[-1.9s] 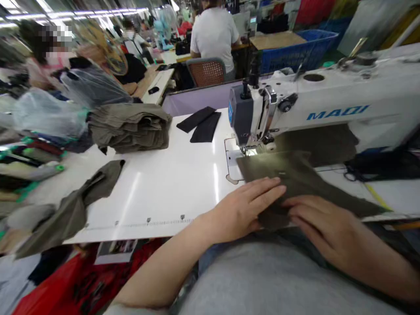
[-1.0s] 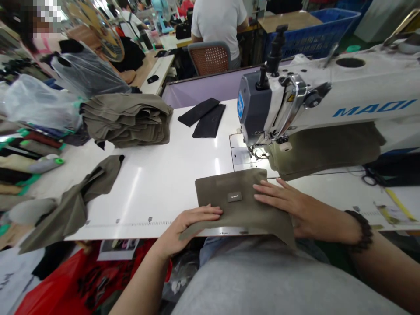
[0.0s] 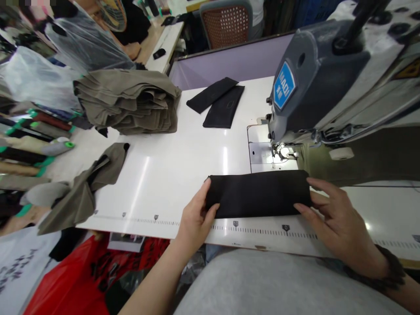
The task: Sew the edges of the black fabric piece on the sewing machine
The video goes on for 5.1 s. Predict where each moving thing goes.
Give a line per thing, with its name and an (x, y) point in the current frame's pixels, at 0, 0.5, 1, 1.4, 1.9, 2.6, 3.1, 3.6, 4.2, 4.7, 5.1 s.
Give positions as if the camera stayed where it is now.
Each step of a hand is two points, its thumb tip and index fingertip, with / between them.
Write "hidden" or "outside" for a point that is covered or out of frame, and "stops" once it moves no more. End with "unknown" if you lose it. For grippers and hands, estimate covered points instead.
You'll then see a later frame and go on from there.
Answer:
black and olive fabric piece: (258, 194) (252, 195) (248, 195) (247, 194) (248, 194) (251, 195) (252, 196) (252, 197) (250, 192) stops
left hand: (214, 204)/(210, 181) (218, 202)/(222, 192) (217, 201)/(220, 191) (218, 201)/(219, 191) (218, 199)/(220, 190) (216, 200)/(218, 189) (215, 202)/(217, 189) (213, 196)/(217, 190) (254, 202)/(241, 184) (239, 199)/(225, 172) (254, 209)/(246, 190)
right hand: (298, 203)/(298, 182) (288, 200)/(282, 193) (288, 196)/(279, 190) stops

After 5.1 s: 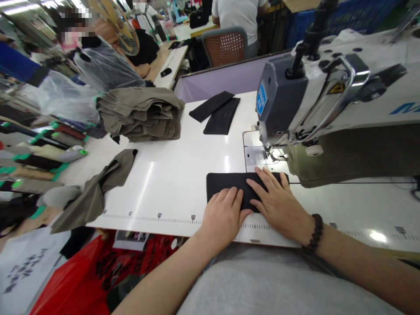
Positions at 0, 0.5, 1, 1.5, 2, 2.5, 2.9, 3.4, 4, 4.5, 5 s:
black and olive fabric piece: (244, 191) (251, 152) (251, 147) (251, 145) (250, 145) (243, 175) stops
left hand: (248, 205)/(241, 189) (258, 167)/(260, 152) (264, 170)/(266, 157) (264, 168)/(266, 156) (263, 168)/(265, 155) (252, 168)/(255, 167) (250, 168)/(255, 168) (250, 168)/(255, 168) (250, 168)/(253, 168) (255, 169)/(254, 169) (256, 168)/(255, 170)
right hand: (253, 197)/(247, 181) (279, 179)/(273, 177) (277, 176)/(270, 171) (276, 176)/(270, 170) (276, 176)/(270, 170) (277, 191)/(269, 185) stops

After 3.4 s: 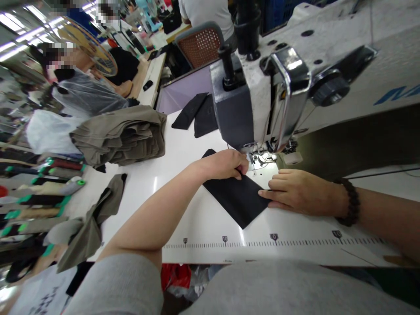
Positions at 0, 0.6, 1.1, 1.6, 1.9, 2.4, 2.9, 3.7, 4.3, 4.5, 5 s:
black and olive fabric piece: (234, 187) (234, 187) (232, 187) (233, 186) (231, 188) (228, 180) (228, 180) (228, 175) stops
left hand: (238, 177)/(243, 177) (238, 177)/(241, 177) (243, 178)/(241, 179) (244, 176)/(243, 179) (244, 177)/(244, 175) (262, 203)/(245, 179) (259, 202)/(243, 175) (260, 207)/(243, 172) (261, 205)/(243, 173) (260, 207)/(242, 173) (258, 197)/(243, 173)
right hand: (267, 201)/(261, 195) (267, 202)/(262, 195) (266, 202)/(261, 195) (269, 202)/(260, 195) (269, 201)/(260, 194) (269, 203)/(260, 196) (279, 203)/(287, 203) (277, 211)/(268, 202) (269, 213)/(262, 198) (266, 214)/(257, 195) (259, 219)/(267, 202)

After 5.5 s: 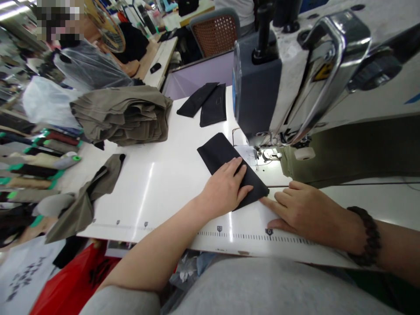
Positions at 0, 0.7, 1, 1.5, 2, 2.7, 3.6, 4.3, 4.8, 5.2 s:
black and olive fabric piece: (230, 167) (231, 165) (241, 156) (242, 153) (241, 150) (242, 147) (240, 145) (238, 135) (236, 133) (234, 133)
left hand: (251, 186)/(245, 167) (254, 191)/(247, 166) (257, 183)/(256, 159) (257, 177)/(257, 157) (256, 173)/(254, 154) (256, 172)/(255, 155) (255, 175)/(257, 171) (253, 160)/(255, 159) (253, 159)/(255, 158) (252, 162)/(254, 161)
right hand: (265, 220)/(265, 204) (269, 204)/(262, 190) (271, 195)/(264, 185) (270, 189)/(264, 181) (269, 186)/(264, 177) (267, 184)/(263, 177) (266, 183)/(264, 174) (262, 176)/(261, 165) stops

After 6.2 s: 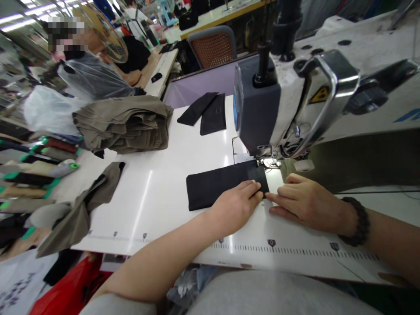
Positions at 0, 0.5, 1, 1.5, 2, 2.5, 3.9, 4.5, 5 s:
black and olive fabric piece: (226, 184) (226, 176) (223, 162) (222, 158) (207, 157) (237, 189) (242, 158) stops
left hand: (259, 202)/(262, 194) (254, 193)/(260, 186) (253, 175)/(257, 173) (251, 167)/(253, 166) (204, 166)/(216, 150) (213, 183)/(216, 168) (253, 180)/(256, 163) (252, 179)/(256, 162) (253, 187)/(256, 184)
right hand: (270, 206)/(266, 198) (269, 197)/(266, 190) (266, 186)/(265, 179) (266, 187)/(263, 177) (267, 187)/(265, 179) (269, 189)/(264, 180) (268, 189)/(264, 181) (267, 189)/(263, 180) (268, 198)/(263, 189)

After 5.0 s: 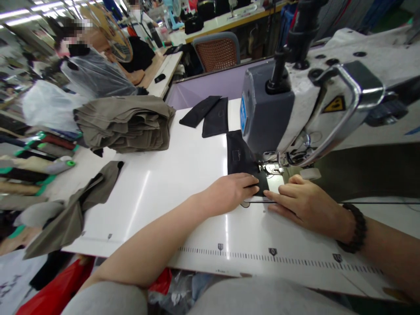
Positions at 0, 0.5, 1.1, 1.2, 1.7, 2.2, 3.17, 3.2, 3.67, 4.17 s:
black and olive fabric piece: (244, 164) (242, 156) (239, 146) (238, 145) (223, 162) (226, 186) (226, 176) (226, 174) (223, 162) (221, 159)
left hand: (255, 193)/(258, 190) (252, 187)/(256, 180) (251, 173)/(253, 169) (252, 172)/(253, 169) (252, 185)/(250, 176) (261, 209)/(257, 196) (254, 194)/(258, 189) (253, 192)/(258, 188) (252, 175)/(256, 173) (248, 172)/(254, 169)
right hand: (270, 205)/(265, 195) (268, 197)/(264, 186) (265, 195)/(263, 182) (265, 194)/(263, 182) (267, 191)/(263, 182) (273, 202)/(266, 194) (269, 201)/(266, 193) (269, 199)/(266, 192) (268, 194)/(267, 188) (271, 194)/(267, 190)

